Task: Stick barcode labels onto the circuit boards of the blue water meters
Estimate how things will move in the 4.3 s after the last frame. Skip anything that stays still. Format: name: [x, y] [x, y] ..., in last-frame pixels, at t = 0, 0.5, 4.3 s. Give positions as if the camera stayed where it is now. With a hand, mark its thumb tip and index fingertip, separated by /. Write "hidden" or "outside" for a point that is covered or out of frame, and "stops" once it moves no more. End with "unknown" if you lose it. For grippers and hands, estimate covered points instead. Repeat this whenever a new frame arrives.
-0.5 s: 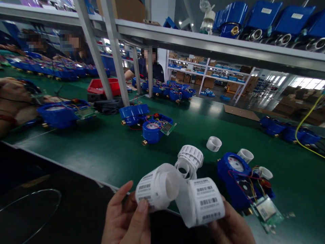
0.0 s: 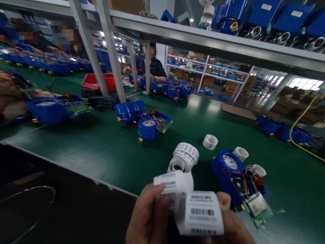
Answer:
loose roll of barcode labels: [182, 198] [191, 206] [199, 193]
left hand: [166, 197]/[162, 187] [180, 213]/[183, 210] [190, 205]/[180, 205]
right hand: [193, 235]/[189, 219] [197, 239]/[195, 234] [217, 199]/[211, 188]

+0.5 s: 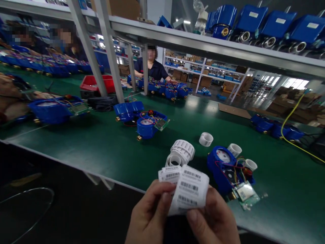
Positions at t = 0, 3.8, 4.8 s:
loose roll of barcode labels: [183, 190] [190, 181] [162, 189]
left hand: [173, 196]/[176, 194] [183, 192]/[175, 192] [149, 181]/[148, 173]
right hand: [187, 216]/[186, 213] [206, 184]/[201, 176] outside

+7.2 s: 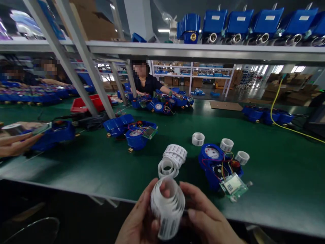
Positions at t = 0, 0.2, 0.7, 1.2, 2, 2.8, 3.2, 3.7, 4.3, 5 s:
loose roll of barcode labels: [168, 203] [171, 196] [177, 198] [176, 207] [181, 202] [179, 203] [183, 201] [181, 201] [182, 199] [181, 204]
left hand: [160, 200]/[156, 183] [158, 198]/[158, 180] [171, 196]/[169, 181] [170, 197]/[169, 187] [182, 204]/[166, 186] [180, 210]/[166, 191] [181, 206]/[170, 189] [175, 204]/[162, 190] [178, 208]/[163, 194] [180, 206]/[169, 195]
right hand: [191, 215]/[179, 190] [190, 221]/[183, 186] [180, 210]/[185, 195] [186, 217]/[189, 203] [192, 207]/[199, 199] [194, 210]/[196, 197] [192, 204]/[200, 188] [199, 196]/[204, 184] [193, 202]/[197, 189] [188, 205]/[198, 184]

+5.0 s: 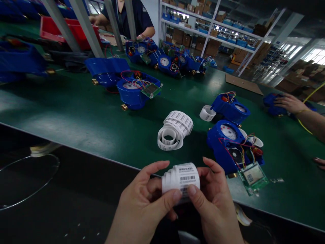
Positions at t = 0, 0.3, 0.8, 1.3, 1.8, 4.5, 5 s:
left hand: [181, 185]/[165, 166] [184, 189]/[165, 169] [170, 191]/[149, 173] [172, 193]/[149, 175] [177, 192]/[155, 174] unknown
right hand: [191, 185]/[205, 162] [187, 186]/[198, 163] [197, 183]/[206, 163] [195, 185]/[204, 163] [195, 189]/[205, 163] [201, 190]/[213, 172] [196, 185]/[207, 164]

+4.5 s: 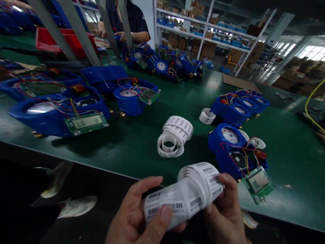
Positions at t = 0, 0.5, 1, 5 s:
loose roll of barcode labels: [185, 195] [182, 190] [182, 190] [213, 141]
right hand: [206, 201]/[218, 181] [201, 197]/[211, 172] [191, 202]/[198, 171] [250, 184]/outside

